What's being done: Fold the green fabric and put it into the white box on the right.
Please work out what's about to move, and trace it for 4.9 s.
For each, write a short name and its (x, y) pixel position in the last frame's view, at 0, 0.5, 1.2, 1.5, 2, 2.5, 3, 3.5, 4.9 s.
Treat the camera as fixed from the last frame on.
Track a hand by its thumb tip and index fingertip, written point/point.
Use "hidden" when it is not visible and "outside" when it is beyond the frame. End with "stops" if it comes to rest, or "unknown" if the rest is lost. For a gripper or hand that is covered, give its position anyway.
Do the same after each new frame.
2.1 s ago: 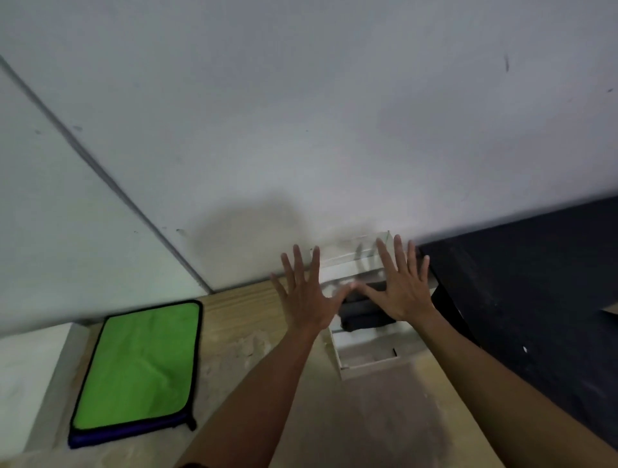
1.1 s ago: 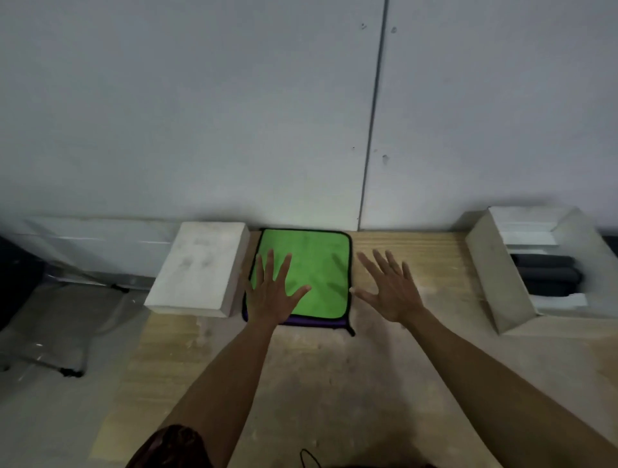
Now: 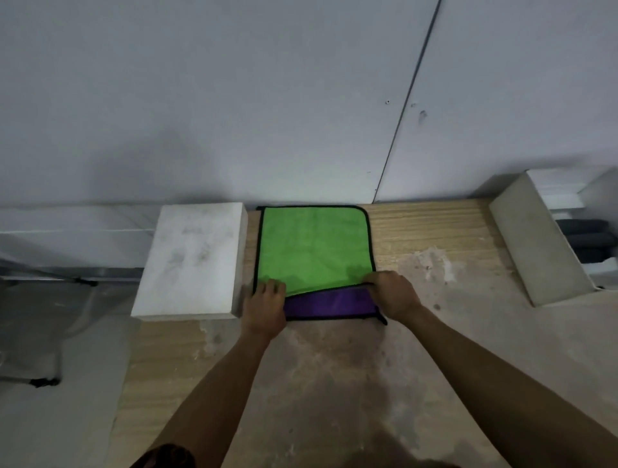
green cloth with gray back: (314, 249) (320, 261) (339, 405) (336, 394) (331, 380) (324, 380) (338, 379) (355, 363) (352, 343)
left hand: (274, 314)/(276, 294) (277, 307)/(273, 306) (291, 444)/(281, 455) (265, 401)/(266, 403) (261, 378)/(256, 377) (289, 430)/(270, 435) (316, 411)/(310, 408) (414, 382)/(391, 356) (330, 351)/(320, 348)
right hand: (370, 285)/(362, 284) (384, 297)/(388, 299) (437, 352)/(439, 404) (407, 311)/(396, 352) (380, 309)/(375, 326) (326, 464)/(332, 388) (348, 462)/(350, 381) (417, 441)/(422, 373) (372, 333)/(380, 337)

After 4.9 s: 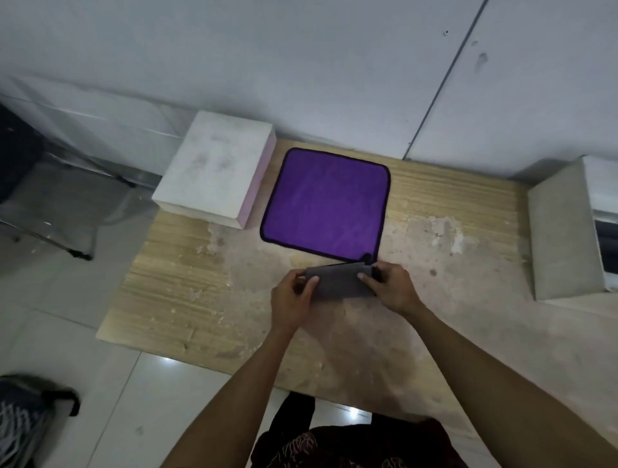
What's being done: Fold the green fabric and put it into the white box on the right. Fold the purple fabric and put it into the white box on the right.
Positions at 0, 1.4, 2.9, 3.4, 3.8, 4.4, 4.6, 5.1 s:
green cloth with gray back: (340, 282) (431, 275) (594, 216) (585, 223) outside outside stops
left hand: (315, 277)/(307, 273) (427, 277)/(418, 258) (606, 202)/(586, 211) (603, 205)/(565, 209) outside outside/(615, 180) (614, 230)/(582, 175) (410, 231)/(381, 180)
right hand: (360, 275)/(366, 279) (445, 288)/(449, 276) outside outside/(617, 228) outside outside (617, 235)/outside (414, 234)/(447, 191)

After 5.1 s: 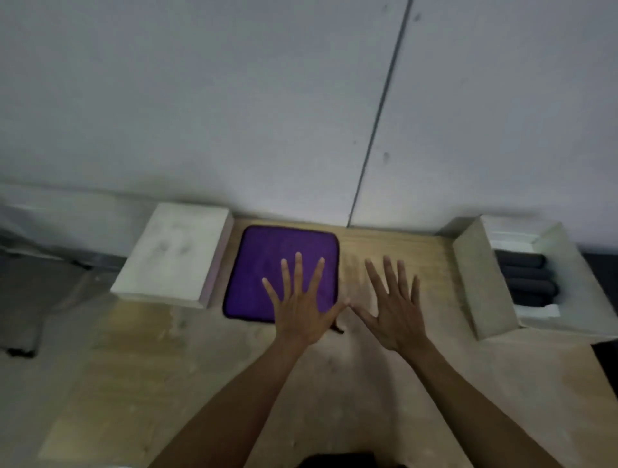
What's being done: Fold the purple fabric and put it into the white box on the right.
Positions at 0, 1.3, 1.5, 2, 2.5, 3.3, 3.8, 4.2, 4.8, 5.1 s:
purple cloth with gray back: (281, 272) (284, 279) (282, 294) (273, 362) (279, 338) (275, 330) (278, 329) (301, 324) stops
left hand: (348, 300)/(318, 259) (232, 328)/(231, 324) (234, 339)/(233, 337) (215, 430)/(214, 416) (223, 323)/(224, 318) (230, 330)/(209, 333) (227, 344)/(221, 347) (290, 329)/(288, 317) (285, 365)/(290, 334) (281, 366)/(283, 350)
right hand: (352, 303)/(373, 262) (330, 345)/(326, 330) (332, 352)/(326, 338) (325, 429)/(338, 415) (334, 324)/(331, 323) (284, 337)/(308, 298) (247, 379)/(280, 331) (287, 375)/(317, 336) (314, 368)/(313, 322) (322, 359)/(312, 332)

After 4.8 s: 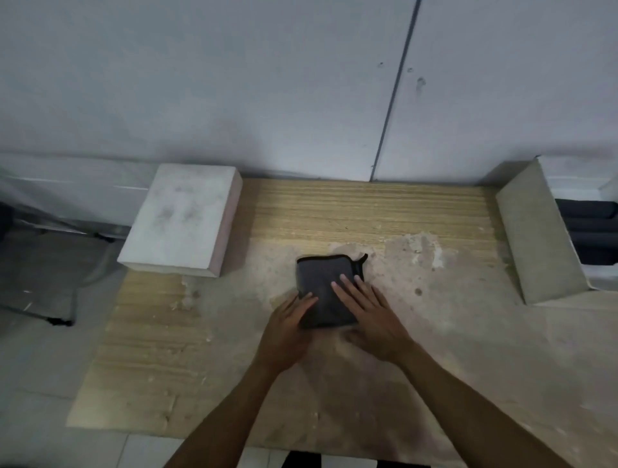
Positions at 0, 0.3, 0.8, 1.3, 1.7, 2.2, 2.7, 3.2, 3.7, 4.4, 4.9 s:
purple cloth with gray back: (326, 289) (327, 290) (327, 294) (323, 319) (324, 320) (322, 312) (314, 314) (319, 311) (393, 300) outside outside
left hand: (308, 330)/(313, 297) (305, 331)/(306, 314) (302, 336)/(305, 327) (304, 353)/(301, 350) (294, 340)/(296, 331) (295, 308)/(293, 328) (295, 303)/(279, 309) (301, 315)/(305, 300) (373, 305)/(367, 298) outside outside
right hand: (340, 332)/(337, 284) (348, 323)/(337, 295) (359, 325)/(352, 316) (351, 349)/(341, 327) (346, 340)/(348, 333) (337, 299)/(348, 303) (326, 331)/(313, 299) (322, 330)/(319, 304) (422, 325)/(419, 312) outside outside

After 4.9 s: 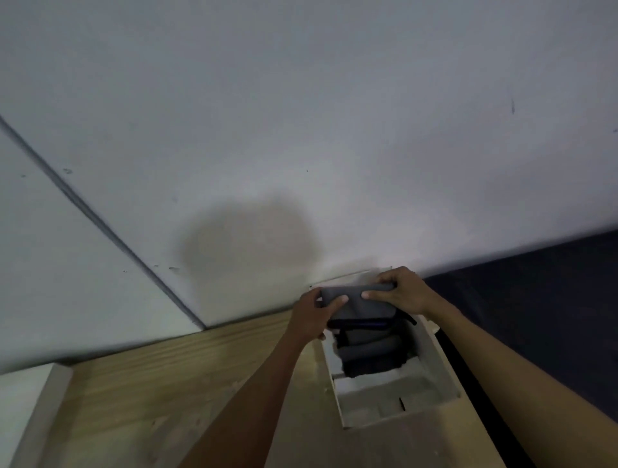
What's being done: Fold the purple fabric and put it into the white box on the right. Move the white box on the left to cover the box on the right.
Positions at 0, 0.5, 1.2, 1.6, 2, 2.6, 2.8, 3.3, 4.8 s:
purple cloth with gray back: (356, 303) (353, 295) (361, 313) (358, 321) (355, 316) (356, 315) (360, 314) (361, 312) hidden
left hand: (348, 297)/(338, 300) (335, 290)/(335, 290) (346, 298)/(344, 314) (344, 306)/(330, 314) (350, 310)/(332, 306) (350, 320)/(330, 308) (360, 327)/(346, 308) (375, 332)/(354, 312) outside
right hand: (361, 295)/(374, 300) (365, 284)/(366, 283) (354, 278)/(360, 297) (354, 291)/(368, 311) (362, 303)/(369, 294) (369, 316)/(377, 293) (367, 339)/(376, 304) (371, 344)/(377, 307) outside

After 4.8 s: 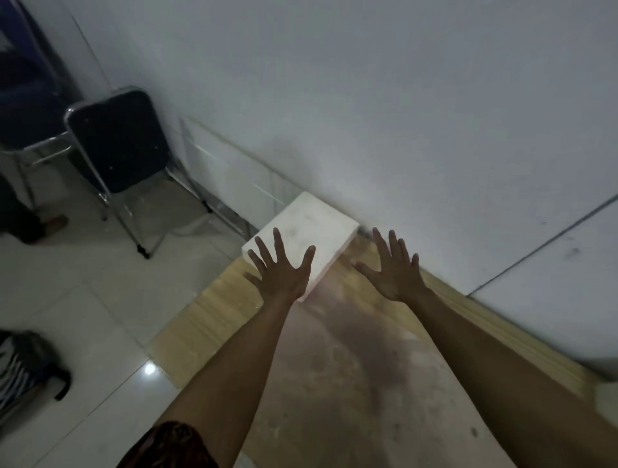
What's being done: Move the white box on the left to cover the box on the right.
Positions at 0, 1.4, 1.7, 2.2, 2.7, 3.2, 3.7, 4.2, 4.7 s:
white box lid: (301, 239) (323, 278) (332, 300) (338, 304) (344, 294) (427, 330) outside outside outside
left hand: (313, 247)/(276, 230) (298, 233)/(281, 240) (339, 238)/(323, 234) (313, 272)/(288, 273) (330, 267)/(319, 261) (438, 337)/(423, 297) outside outside outside
right hand: (355, 260)/(376, 230) (336, 281)/(382, 268) (298, 330)/(347, 299) (368, 280)/(382, 283) (375, 289)/(385, 279) (459, 354)/(503, 332) outside outside outside

